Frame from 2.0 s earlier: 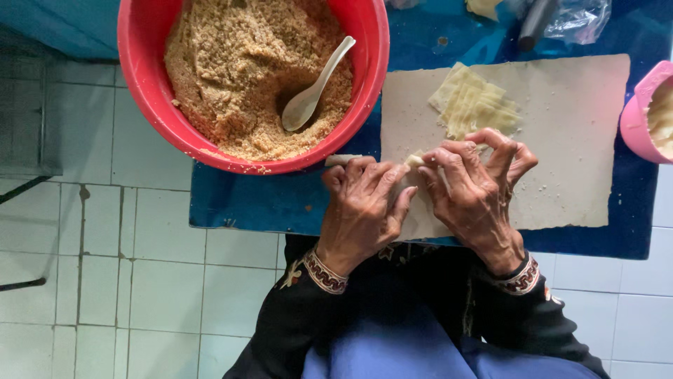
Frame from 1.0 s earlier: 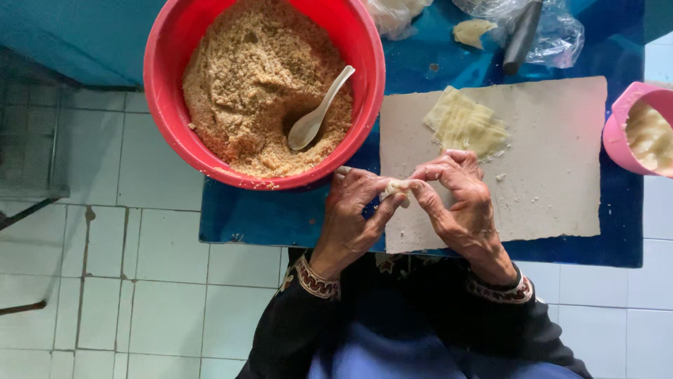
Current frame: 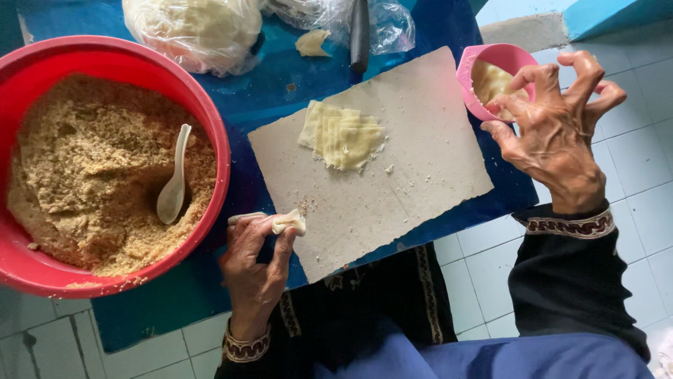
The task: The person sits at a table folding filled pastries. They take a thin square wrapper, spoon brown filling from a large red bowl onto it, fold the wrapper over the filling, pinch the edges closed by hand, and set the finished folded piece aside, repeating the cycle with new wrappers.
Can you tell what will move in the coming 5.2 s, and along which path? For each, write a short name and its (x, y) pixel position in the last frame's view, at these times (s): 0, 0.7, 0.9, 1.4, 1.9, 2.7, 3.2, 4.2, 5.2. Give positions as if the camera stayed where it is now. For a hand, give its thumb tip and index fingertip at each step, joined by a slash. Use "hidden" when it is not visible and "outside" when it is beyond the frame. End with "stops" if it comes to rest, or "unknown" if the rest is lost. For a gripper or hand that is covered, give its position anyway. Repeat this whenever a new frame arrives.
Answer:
right hand: (492, 129)/(505, 123) (381, 220)/(370, 202) (327, 232)/(300, 213) (307, 236)/(293, 218) (296, 233)/(293, 206) (296, 229)/(297, 214) (299, 230)/(299, 211) (305, 220)/(304, 205) (298, 222)/(299, 213)

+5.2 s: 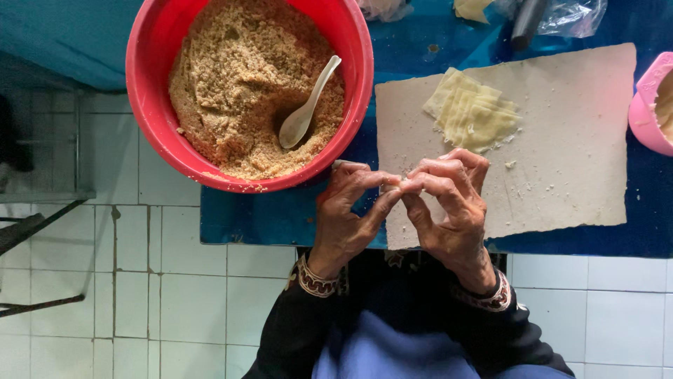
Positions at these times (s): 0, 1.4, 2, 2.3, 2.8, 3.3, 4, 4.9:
small pale folded pastry: (397, 185) (340, 240) hidden hidden hidden hidden hidden hidden
left hand: (399, 193)/(392, 176) (339, 241)/(322, 236) (303, 191)/(307, 189) (291, 183)/(294, 177) (333, 243)/(300, 219) (302, 218)/(266, 186) (301, 220)/(264, 187) (378, 213)/(360, 174)
right hand: (398, 191)/(408, 182) (397, 181)/(410, 150) (399, 172)/(415, 146) (398, 172)/(411, 142) (387, 178)/(398, 143) (371, 185)/(382, 152) (377, 180)/(385, 152) (499, 135)/(504, 120)

